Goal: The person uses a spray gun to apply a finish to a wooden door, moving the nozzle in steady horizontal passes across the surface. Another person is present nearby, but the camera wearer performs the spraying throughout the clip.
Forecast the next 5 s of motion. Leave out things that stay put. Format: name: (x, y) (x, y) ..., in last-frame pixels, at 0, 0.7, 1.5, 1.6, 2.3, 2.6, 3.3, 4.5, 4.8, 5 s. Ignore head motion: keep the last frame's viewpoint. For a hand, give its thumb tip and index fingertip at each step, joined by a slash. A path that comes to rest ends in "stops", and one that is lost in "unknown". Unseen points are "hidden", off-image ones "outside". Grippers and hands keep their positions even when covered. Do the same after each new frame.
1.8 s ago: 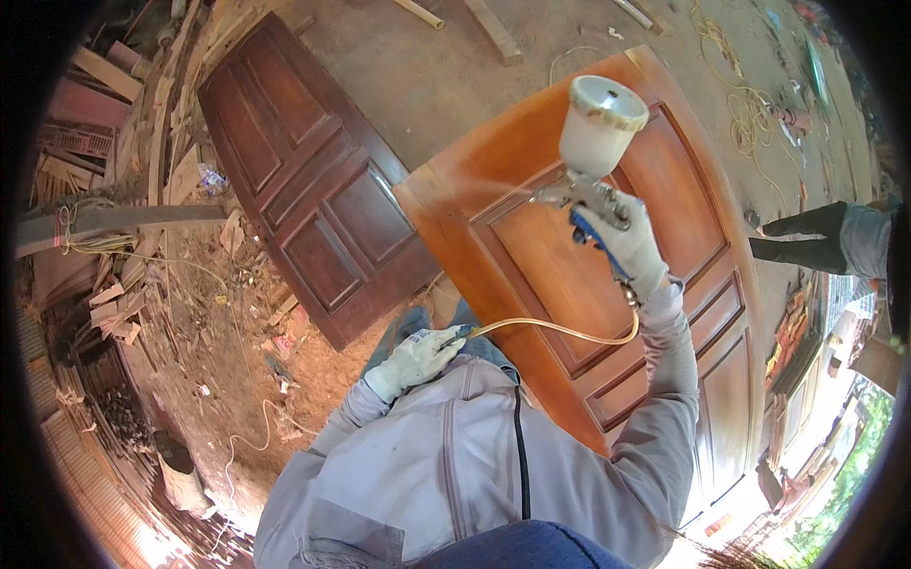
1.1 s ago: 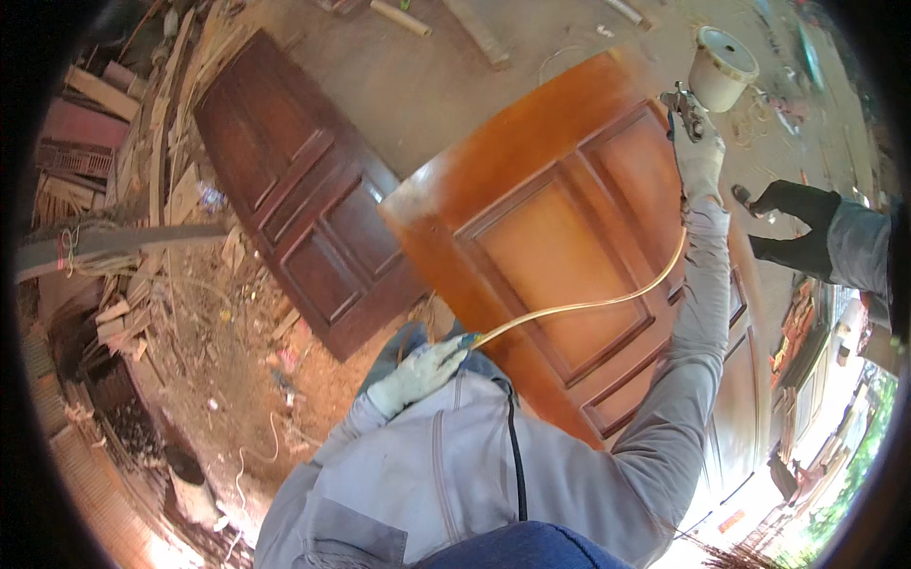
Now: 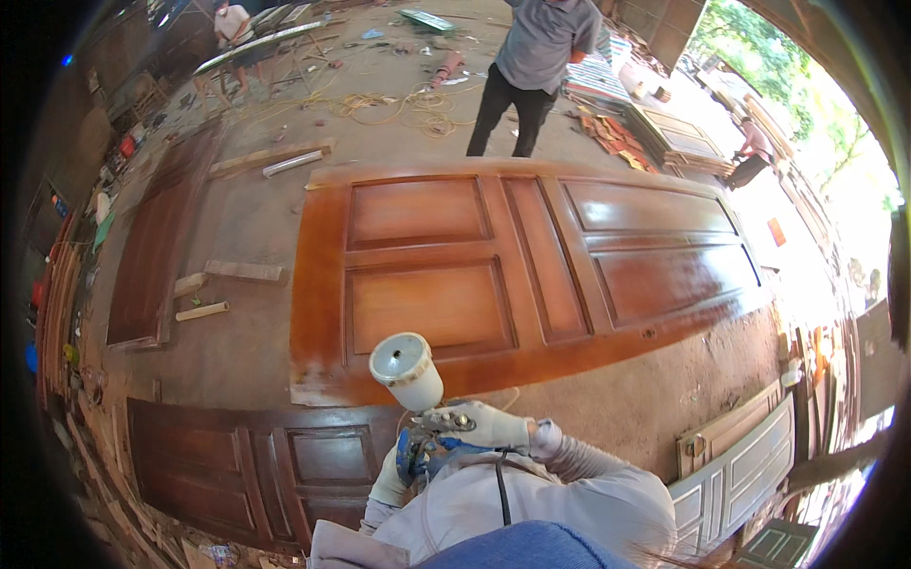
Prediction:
spray gun with white cup: (423, 405) (526, 459) (638, 431) (620, 440) (484, 527) (396, 552) (247, 544) (183, 312) (173, 318) (174, 304)
thin beige air hose: (512, 400) (587, 463) (609, 420) (607, 416) (504, 470) (398, 463) (314, 509) (223, 339) (201, 344) (212, 276)
left hand: (408, 439)/(424, 434) (498, 460)/(503, 455) (593, 444)/(597, 444) (584, 442)/(597, 442) (486, 527)/(492, 512) (378, 564)/(390, 548) (240, 544)/(245, 538) (183, 307)/(189, 317) (170, 317)/(176, 321) (175, 301)/(179, 309)
right hand: (441, 436)/(421, 418) (554, 497)/(541, 475) (646, 455)/(642, 436) (634, 466)/(628, 447) (525, 542)/(494, 528) (501, 519)/(461, 492) (468, 362)/(452, 331) (259, 362)/(270, 349) (256, 346)/(268, 334) (256, 358)/(270, 349)

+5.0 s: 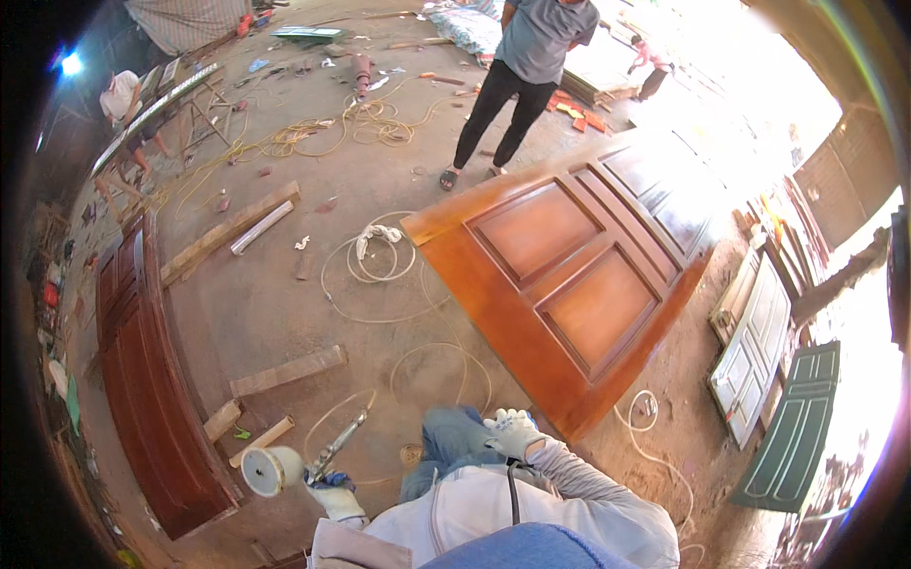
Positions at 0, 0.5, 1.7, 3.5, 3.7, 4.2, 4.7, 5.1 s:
spray gun with white cup: (302, 469) (285, 378) (267, 187) (332, 156) (320, 142) (322, 133) (368, 108) (407, 115)
thin beige air hose: (342, 404) (335, 335) (322, 178) (374, 168) (356, 149) (358, 145) (395, 125) (416, 135)
left hand: (300, 466)/(314, 472) (283, 379)/(292, 384) (275, 182)/(278, 188) (329, 148)/(332, 155) (317, 135)/(319, 139) (321, 131)/(322, 134) (371, 108)/(369, 110) (406, 116)/(403, 116)
right hand: (488, 445)/(491, 426) (425, 381)/(428, 366) (336, 181)/(356, 169) (389, 282)/(388, 291) (388, 258)/(389, 263) (381, 235)/(377, 241) (382, 247)/(381, 249) (406, 227)/(398, 232)

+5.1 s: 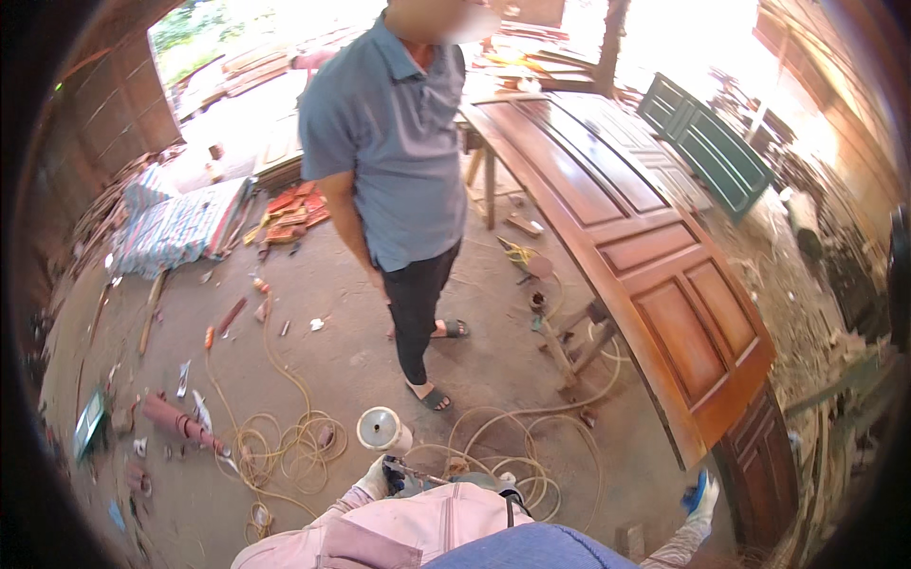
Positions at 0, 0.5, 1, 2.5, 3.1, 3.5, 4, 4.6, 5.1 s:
spray gun with white cup: (394, 452) (421, 423) (419, 419) (408, 428) (418, 429) (414, 435) (442, 464) (447, 459) (417, 436)
thin beige air hose: (448, 450) (482, 434) (476, 440) (443, 458) (462, 452) (466, 438) (498, 417) (494, 477) (467, 450)
left hand: (394, 453)/(397, 458) (421, 419)/(421, 428) (421, 422)/(417, 429) (406, 422)/(408, 433) (405, 416)/(410, 424) (414, 426)/(409, 432) (442, 450)/(436, 454) (440, 429)/(442, 444) (415, 413)/(414, 426)
right hand: (706, 472)/(698, 479) (411, 555)/(568, 506) unknown

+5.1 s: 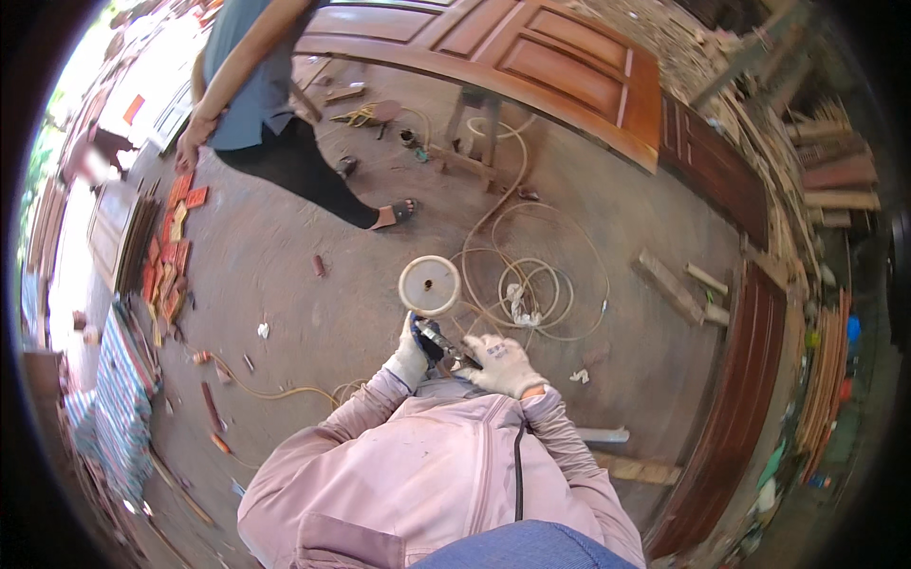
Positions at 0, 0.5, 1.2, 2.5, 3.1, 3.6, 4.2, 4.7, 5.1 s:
spray gun with white cup: (431, 321) (365, 296) (378, 311) (379, 265) (437, 228) (456, 179) (454, 181) (443, 165) (444, 174)
thin beige air hose: (477, 292) (464, 313) (462, 318) (461, 261) (505, 200) (504, 164) (501, 173) stops
left hand: (407, 309)/(418, 318) (369, 292)/(379, 310) (379, 306)/(383, 313) (375, 266)/(389, 275) (440, 227)/(433, 218) (432, 163)/(439, 161) (441, 175)/(446, 170) (429, 155)/(439, 156) (427, 163)/(434, 165)
right hand: (462, 367)/(472, 337) (671, 543)/(729, 508) outside/(681, 564) (556, 229)/(571, 217) (542, 174)/(559, 153) (526, 163)/(537, 148) (520, 171)/(527, 163) stops

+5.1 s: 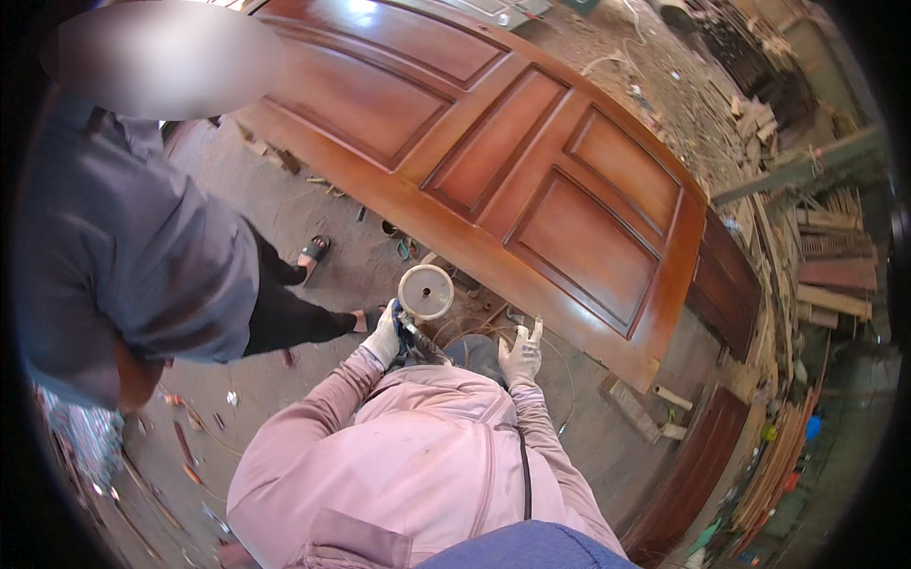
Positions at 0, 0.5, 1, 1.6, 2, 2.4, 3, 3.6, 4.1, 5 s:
spray gun with white cup: (419, 316) (421, 309) (418, 307) (392, 306) (392, 303) (394, 289) (411, 296) (423, 322) (424, 327) (283, 210)
thin beige air hose: (477, 324) (481, 328) (468, 322) (488, 331) (492, 332) (497, 342) (514, 356) (496, 334) (484, 334) (257, 284)
left hand: (402, 298)/(409, 302) (399, 301)/(407, 302) (393, 292)/(403, 303) (389, 293)/(392, 312) (392, 295)/(394, 312) (393, 285)/(394, 302) (415, 293)/(414, 311) (402, 303)/(410, 313) (404, 320)/(414, 327) (231, 226)/(254, 218)
right hand: (501, 340)/(521, 328) (500, 327)/(517, 315) (493, 342)/(506, 332) (507, 342)/(531, 332) (504, 342)/(520, 336) (507, 357)/(520, 350) (683, 504)/(676, 507) (554, 399)/(566, 403) (495, 344)/(497, 304) (269, 249)/(268, 210)

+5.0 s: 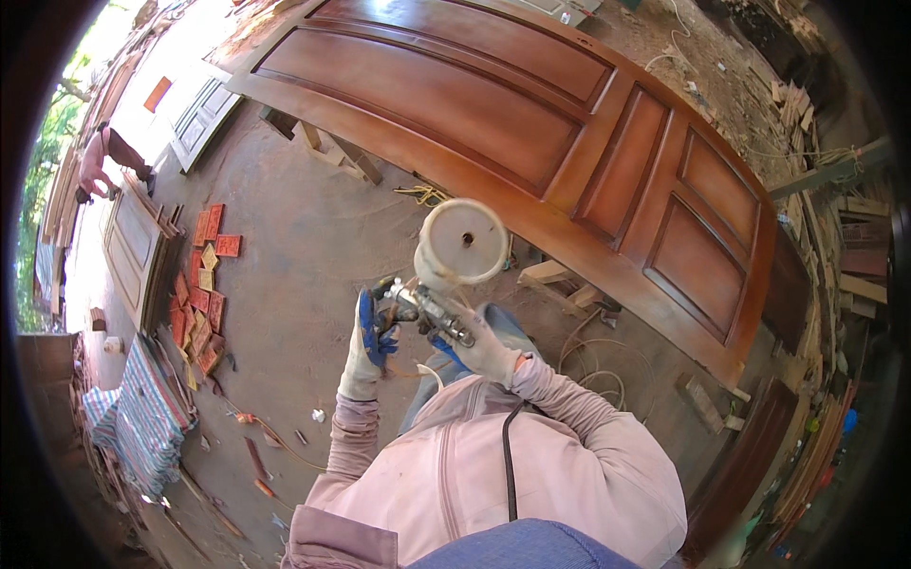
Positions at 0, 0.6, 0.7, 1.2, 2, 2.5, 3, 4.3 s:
spray gun with white cup: (438, 287) (525, 76) (512, 50) (351, 44) (270, 31) (284, 31) (298, 36) (241, 61)
thin beige air hose: (427, 373) (378, 256) (371, 240) (301, 189) (262, 147) (248, 128) (243, 130) (247, 117)
left hand: (370, 306)/(391, 290) (278, 270)/(284, 275) (269, 251)/(275, 254) (238, 186)/(247, 181) (223, 155)/(229, 157) (215, 132)/(218, 135) (223, 121)/(228, 123) (219, 120)/(223, 123)
right hand: (435, 335)/(432, 298) (494, 94)/(514, 86) (484, 65)/(510, 58) (330, 58)/(352, 56) (258, 44)/(268, 32) (272, 40)/(281, 37) (293, 43)/(307, 41) (225, 71)/(240, 65)

